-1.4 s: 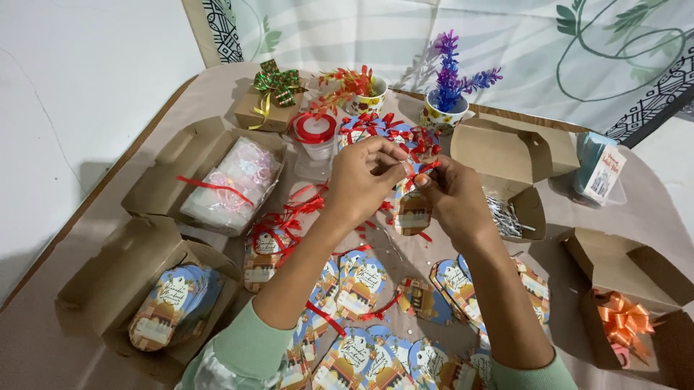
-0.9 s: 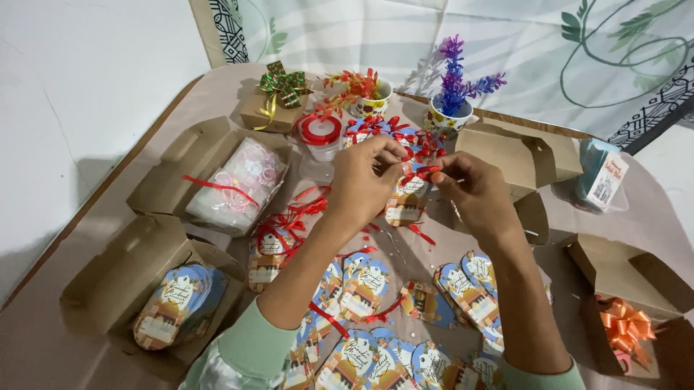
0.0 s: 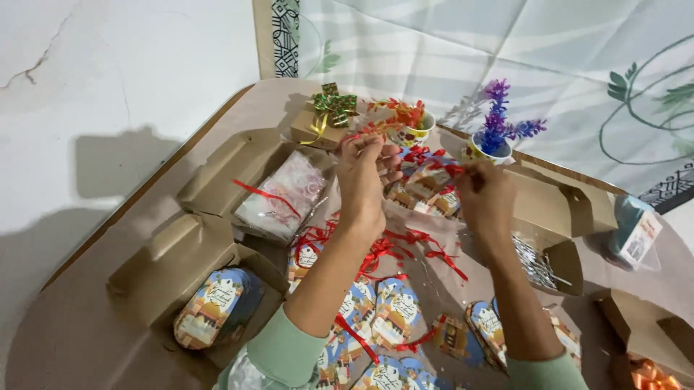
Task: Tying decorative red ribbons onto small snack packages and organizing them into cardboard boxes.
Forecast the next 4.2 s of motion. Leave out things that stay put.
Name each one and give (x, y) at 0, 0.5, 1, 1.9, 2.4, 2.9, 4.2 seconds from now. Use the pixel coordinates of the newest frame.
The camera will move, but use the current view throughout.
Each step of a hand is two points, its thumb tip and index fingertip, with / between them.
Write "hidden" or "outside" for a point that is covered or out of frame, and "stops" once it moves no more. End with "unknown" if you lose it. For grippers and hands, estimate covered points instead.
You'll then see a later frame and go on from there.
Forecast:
printed snack package with red ribbon bow: (421, 185) (432, 182) (408, 174) stops
left hand: (377, 141)/(379, 142) (404, 137)/(401, 137) (399, 134)/(396, 130) (410, 228)/(423, 223) (411, 233)/(417, 239) (407, 242)/(410, 240) (413, 237)/(417, 240)
right hand: (458, 179)/(459, 172) (450, 189)/(447, 183) (521, 209)/(504, 214) (512, 211)/(508, 209) (510, 206)/(512, 198) (518, 202)/(513, 198) (505, 220)/(503, 202)

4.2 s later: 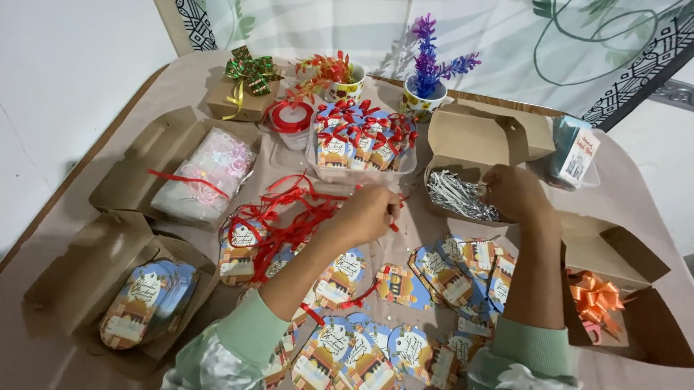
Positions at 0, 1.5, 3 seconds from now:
left hand: (388, 221)/(393, 223) (377, 226)/(374, 222) (382, 234)/(395, 239)
right hand: (484, 201)/(482, 183) (476, 192)/(468, 189) (474, 180)/(476, 192)

